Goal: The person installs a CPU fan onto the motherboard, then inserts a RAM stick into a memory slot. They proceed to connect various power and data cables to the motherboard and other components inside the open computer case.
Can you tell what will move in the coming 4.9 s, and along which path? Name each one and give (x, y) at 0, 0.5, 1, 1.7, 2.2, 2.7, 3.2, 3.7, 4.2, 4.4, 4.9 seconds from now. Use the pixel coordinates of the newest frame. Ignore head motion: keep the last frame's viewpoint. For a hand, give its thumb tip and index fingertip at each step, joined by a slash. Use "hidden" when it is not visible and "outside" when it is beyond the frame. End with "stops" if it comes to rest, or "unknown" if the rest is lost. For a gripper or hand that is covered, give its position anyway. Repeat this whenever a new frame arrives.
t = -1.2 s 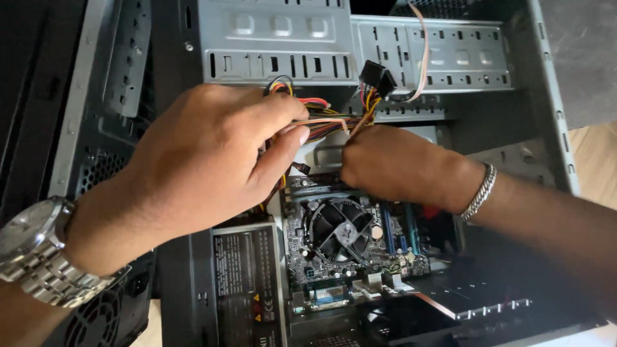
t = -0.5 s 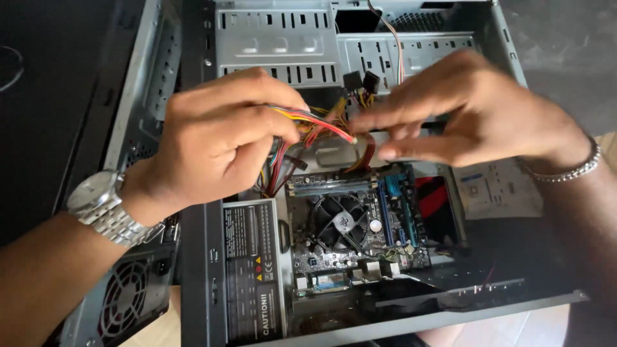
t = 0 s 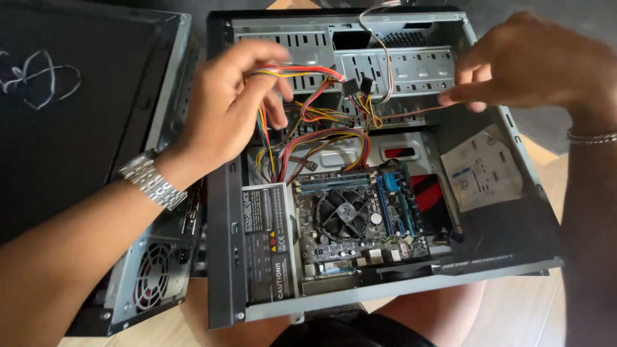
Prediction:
bundle of red, yellow and black power cables: (284, 73) (301, 101) (287, 115) (310, 121) (302, 147) (296, 140) (284, 107) (280, 102) (278, 122) (247, 104) (272, 117)
left hand: (273, 71)/(288, 62) (315, 134)/(316, 94) (299, 103)/(304, 103) (304, 130)/(294, 100) (299, 141)/(292, 155) (312, 163)/(295, 141) (299, 133)/(284, 130) (302, 141)/(290, 104) (314, 123)/(332, 113) (281, 95)/(302, 97) (310, 118)/(298, 160)
right hand: (444, 102)/(476, 110) (350, 61)/(344, 63) (336, 140)/(341, 39) (340, 121)/(317, 111) (323, 149)/(304, 103) (335, 137)/(329, 120) (354, 122)/(316, 100) (316, 130)/(310, 106) (304, 136)/(302, 123) (311, 128)/(307, 131) (321, 116)/(341, 129)

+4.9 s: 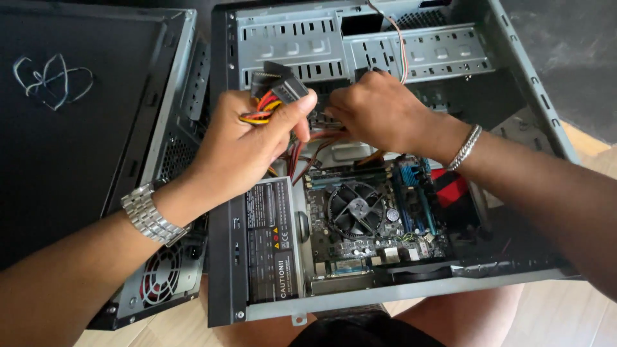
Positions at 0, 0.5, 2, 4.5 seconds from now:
yellow and black CPU power cable: hidden hidden (353, 89) (354, 124)
left hand: (310, 102)/(301, 148) (312, 105)/(307, 152) (297, 93)/(306, 118) unknown
right hand: (331, 104)/(353, 118) (345, 132)/(346, 137) (366, 63)/(364, 50) (365, 162)/(343, 148)

